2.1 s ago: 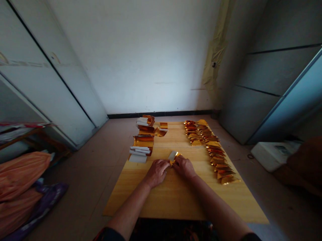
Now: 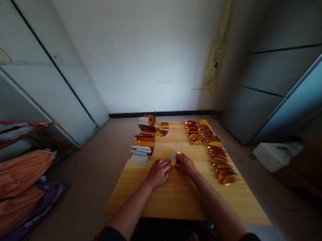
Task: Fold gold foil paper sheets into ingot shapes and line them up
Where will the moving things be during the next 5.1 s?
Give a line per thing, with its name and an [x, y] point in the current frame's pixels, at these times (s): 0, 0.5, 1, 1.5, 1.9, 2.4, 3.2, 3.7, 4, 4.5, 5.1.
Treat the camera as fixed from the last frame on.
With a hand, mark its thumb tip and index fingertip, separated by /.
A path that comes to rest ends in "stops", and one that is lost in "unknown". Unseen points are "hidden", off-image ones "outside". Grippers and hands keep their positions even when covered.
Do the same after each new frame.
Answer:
left hand: [166, 173]/[174, 168] [170, 166]/[172, 167] [168, 163]/[169, 166] [171, 167]/[171, 164] [171, 167]/[171, 164] [170, 166]/[172, 164] [168, 169]/[172, 168] stops
right hand: [177, 165]/[177, 163] [179, 164]/[179, 164] [177, 169]/[176, 171] [178, 170]/[178, 171] [176, 169]/[177, 170] [177, 166]/[178, 169] [178, 163]/[178, 164] [177, 162]/[179, 162] stops

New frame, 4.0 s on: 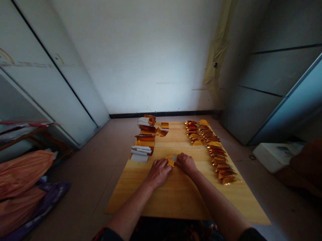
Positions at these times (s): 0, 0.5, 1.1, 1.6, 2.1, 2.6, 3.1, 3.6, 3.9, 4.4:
right hand: [176, 162]/[178, 162] [177, 162]/[178, 162] [177, 162]/[178, 161] [177, 160]/[178, 160] [180, 162]/[177, 162] [176, 174]/[173, 170] [175, 169]/[175, 171] [177, 168]/[172, 170] [175, 169]/[173, 171] [174, 166]/[174, 166]

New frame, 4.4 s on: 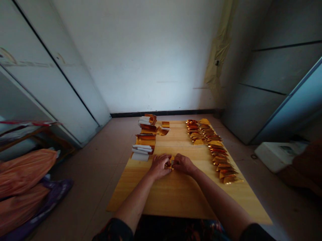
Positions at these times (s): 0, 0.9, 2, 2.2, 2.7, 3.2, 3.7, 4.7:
gold foil paper sheet: [172, 163] [173, 162] [173, 161] [174, 161] [175, 161] [176, 160] [179, 159] [179, 159]
left hand: [170, 170]/[170, 166] [171, 168]/[170, 165] [170, 165]/[172, 160] [171, 166]/[173, 162] [171, 166]/[174, 162] [175, 165]/[173, 166] [171, 162]/[176, 161] [173, 158]/[175, 157]
right hand: [175, 165]/[175, 165] [179, 163]/[175, 163] [172, 173]/[173, 175] [172, 173]/[174, 174] [181, 167]/[182, 168] [180, 164]/[180, 166] [185, 162]/[185, 164] [185, 158]/[186, 160]

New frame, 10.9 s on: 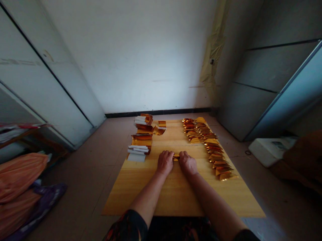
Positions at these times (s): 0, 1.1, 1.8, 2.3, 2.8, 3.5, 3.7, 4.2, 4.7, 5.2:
gold foil paper sheet: [177, 157] [182, 152] [197, 148] [197, 146] [193, 146] [195, 148] [195, 150] [196, 146] [198, 145] [199, 147]
left hand: [171, 157]/[173, 156] [174, 154]/[175, 154] [189, 149]/[191, 150] [189, 147]/[192, 148] [186, 144]/[189, 144] [189, 153]/[191, 149] [189, 153]/[192, 151] [190, 148]/[192, 148] stops
right hand: [181, 157]/[181, 158] [190, 162]/[189, 163] [195, 167]/[194, 170] [194, 168]/[194, 170] [198, 154]/[197, 150] [194, 149]/[196, 152] [193, 149]/[195, 152] [193, 165]/[192, 165] stops

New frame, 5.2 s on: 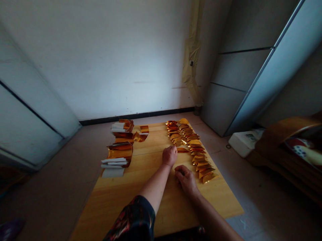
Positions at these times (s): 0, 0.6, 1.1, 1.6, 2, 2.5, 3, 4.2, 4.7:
gold foil paper sheet: [183, 150] [182, 150] [180, 151] [180, 151] [180, 150] [177, 153] [170, 158] stops
gold foil ingot: [179, 142] [179, 142] [179, 142] [174, 140] [166, 161] [162, 163] [160, 168] [163, 178] [163, 178]
left hand: [174, 150]/[176, 152] [175, 150]/[175, 150] [172, 148]/[174, 145] [172, 145]/[173, 144] [162, 159]/[164, 160] [156, 165]/[159, 167] [157, 171]/[161, 163] [164, 163]/[168, 159] [166, 162]/[167, 163]
right hand: [176, 173]/[175, 171] [183, 161]/[181, 160] [184, 144]/[183, 142] [179, 141]/[177, 141] [184, 154]/[180, 153] [182, 155]/[180, 155] [174, 161]/[172, 163] [172, 158]/[173, 155] [173, 159]/[174, 156]

